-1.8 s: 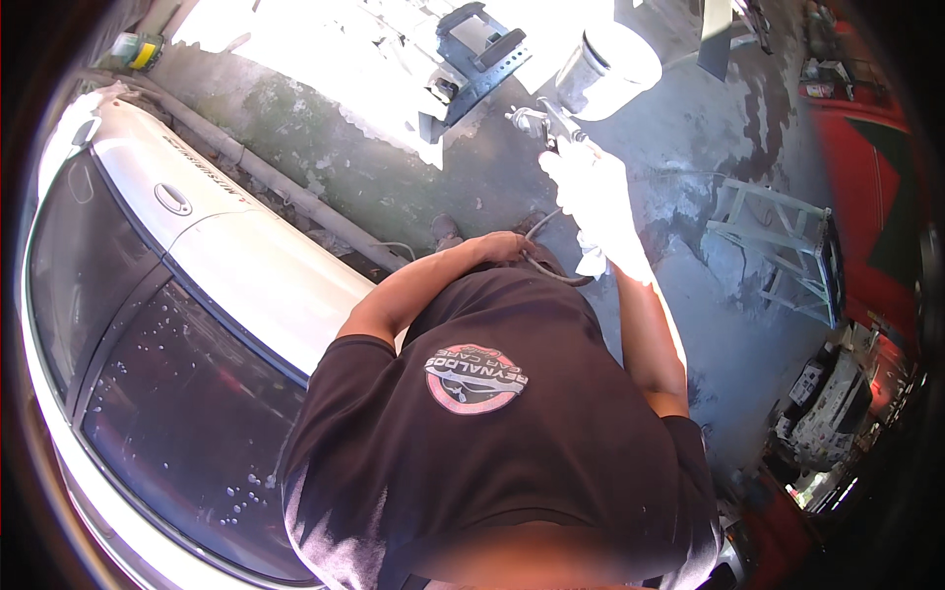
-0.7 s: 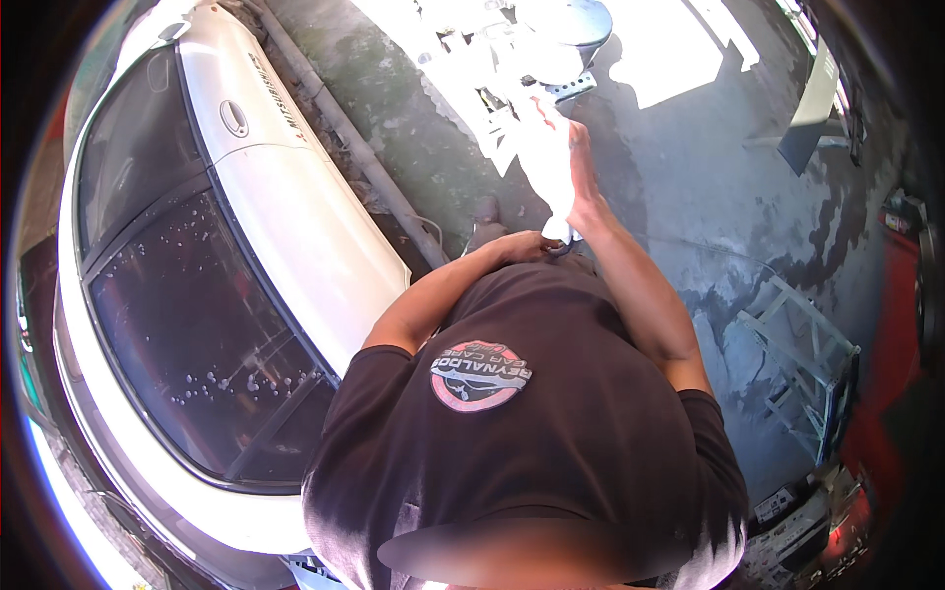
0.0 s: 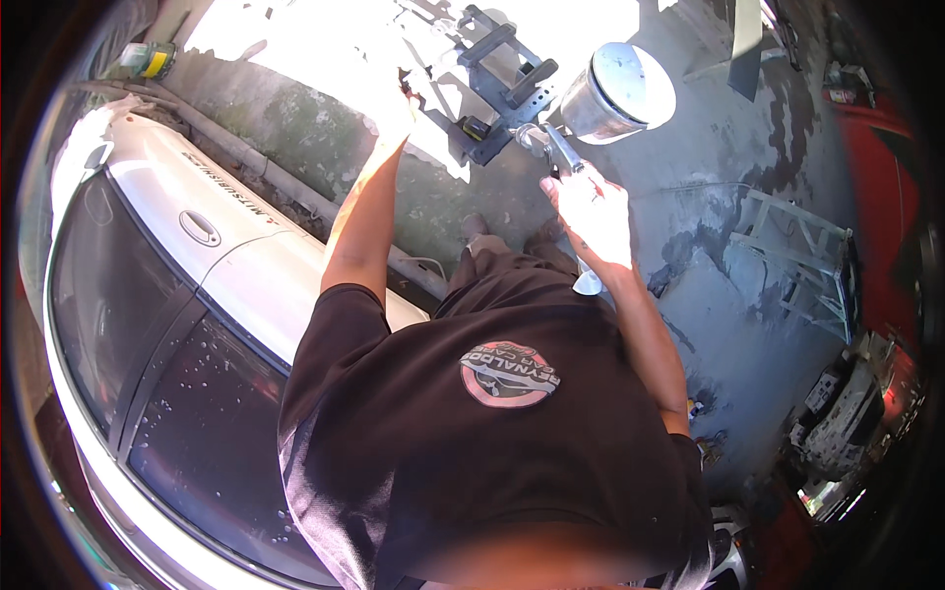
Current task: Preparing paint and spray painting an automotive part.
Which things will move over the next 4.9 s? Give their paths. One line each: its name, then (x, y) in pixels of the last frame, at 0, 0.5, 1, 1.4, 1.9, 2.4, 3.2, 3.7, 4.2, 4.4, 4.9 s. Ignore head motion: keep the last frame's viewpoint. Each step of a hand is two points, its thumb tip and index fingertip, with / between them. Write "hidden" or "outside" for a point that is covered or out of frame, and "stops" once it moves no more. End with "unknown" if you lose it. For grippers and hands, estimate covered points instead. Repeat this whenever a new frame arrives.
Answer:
spray gun with metal paint cup: (582, 124) (583, 125) (577, 124) (574, 129) (571, 127) (592, 120) (633, 91) (614, 85) (587, 75) (585, 73) (599, 83)
small metal bracket: (415, 86) (399, 81) (391, 83) (402, 80) (408, 75) (425, 85) (420, 71) (422, 28) (426, 23) (428, 22) (463, 45)
left hand: (413, 95)/(395, 77) (398, 78)/(383, 67) (382, 80)/(381, 76) (397, 70)/(394, 69) (408, 84)/(398, 74) (425, 96)/(409, 78) (413, 86)/(413, 69) (405, 32)/(404, 25) (421, 31)/(421, 28) (424, 32)/(423, 25) (470, 49)/(463, 38)
right hand: (549, 186)/(554, 165) (549, 188)/(551, 170) (546, 185)/(553, 173) (543, 189)/(553, 174) (541, 186)/(553, 172) (566, 173)/(569, 163) (627, 138)/(621, 120) (596, 127)/(599, 110) (569, 117)/(572, 107) (565, 113)/(569, 107) (575, 125)/(579, 117)

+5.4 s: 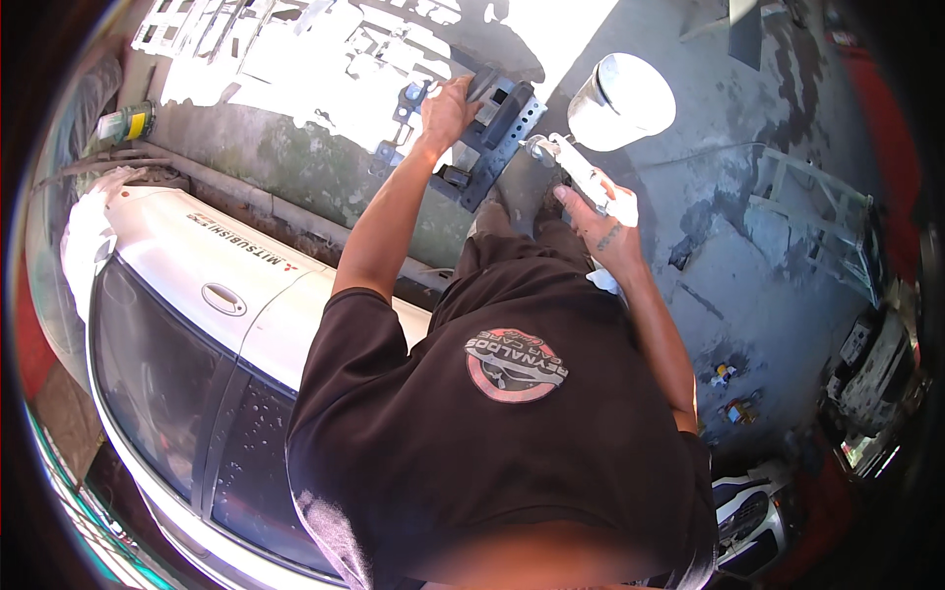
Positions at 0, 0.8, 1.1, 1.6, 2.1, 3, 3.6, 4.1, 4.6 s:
spray gun with metal paint cup: (585, 134) (491, 153) (514, 131) (517, 135) (510, 136) (512, 132) (538, 121) (568, 87) (562, 76)
air hose: hidden hidden hidden hidden hidden hidden (614, 300) (606, 235) (629, 214)
small metal bracket: (419, 100) (396, 143) (389, 157) (379, 149) (379, 146) (373, 135) (370, 142) hidden hidden
left hand: (479, 104)/(471, 79) (396, 205)/(380, 198) (380, 161)/(380, 160) (360, 156)/(365, 152) (377, 149)/(376, 146) (371, 133)/(383, 144) (362, 148)/(383, 159) (451, 268)/(452, 272) (524, 288)/(525, 285)
right hand: (559, 192)/(566, 176) (503, 214)/(509, 185) (514, 199)/(522, 173) (519, 204)/(527, 177) (511, 205)/(520, 175) (505, 204)/(518, 171) (526, 189)/(534, 167) (551, 145)/(552, 124) (563, 141)/(551, 127)

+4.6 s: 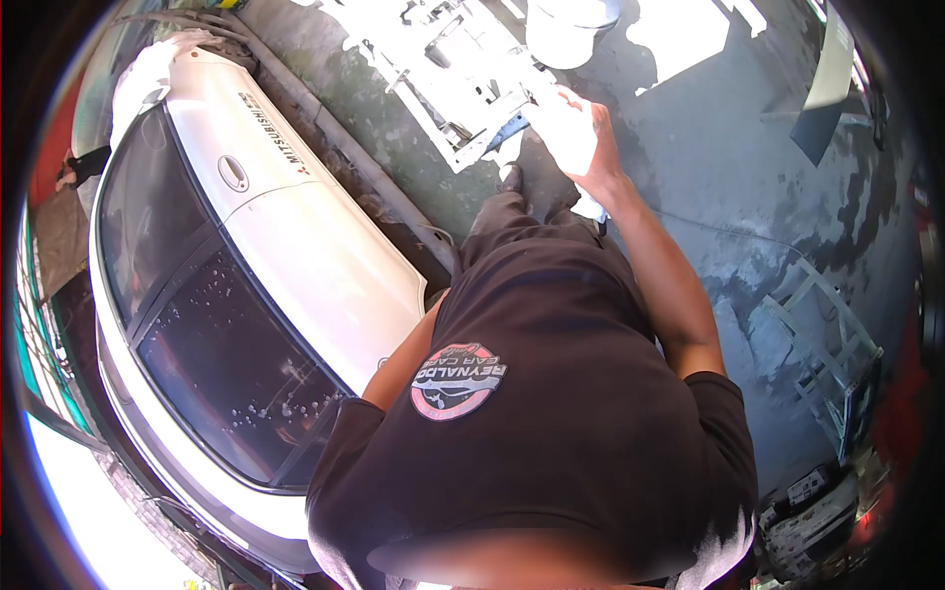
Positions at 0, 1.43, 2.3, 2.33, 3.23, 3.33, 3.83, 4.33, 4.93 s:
spray gun with metal paint cup: (552, 62) (452, 133) (499, 137) (505, 135) (389, 137) (385, 135) (416, 115) (422, 56) (449, 26)
air hose: (601, 230) (524, 275) (514, 294) (515, 293) (508, 284) (507, 283) (503, 277) (514, 222) (532, 193)
left hand: (483, 265)/(488, 265) (418, 253)/(442, 255) (400, 266)/(408, 242) (400, 265)/(410, 242) (412, 259)/(423, 243) (410, 259)/(419, 243) (411, 259)/(418, 243) (415, 253)/(420, 237) (407, 239)/(428, 228)
right hand: (533, 122)/(524, 105) (433, 192)/(440, 170) (459, 189)/(477, 177) (467, 183)/(482, 172) (387, 181)/(399, 156) (384, 182)/(396, 159) (405, 171)/(423, 154) (406, 90)/(433, 95) (437, 58)/(459, 61)

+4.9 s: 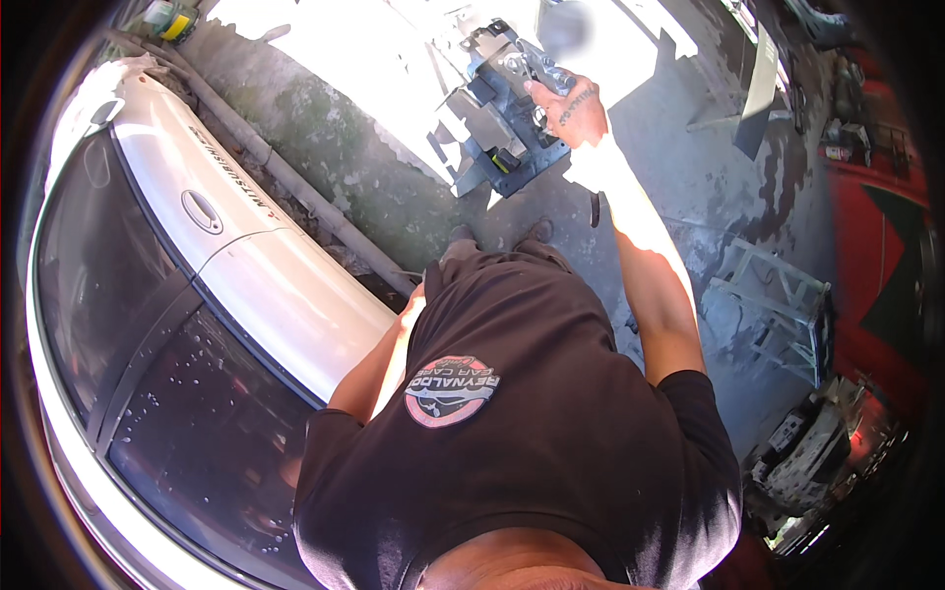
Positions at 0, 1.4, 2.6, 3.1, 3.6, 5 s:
spray gun with metal paint cup: (546, 53) (618, 67) (593, 93) (568, 94) (569, 96) (575, 2)
air hose: (595, 211) (638, 202) (655, 225) (625, 232) (643, 216) (652, 83)
left hand: (437, 276)/(451, 263) (542, 272)/(531, 266) (547, 264)/(538, 258) (529, 271)/(523, 265) (525, 265)/(519, 260) (623, 216)/(611, 222)
right hand: (534, 80)/(544, 87) (621, 95)/(612, 90) (609, 149)/(599, 133) (572, 147)/(565, 133) (583, 137)/(576, 116) (605, 21)/(584, 26)

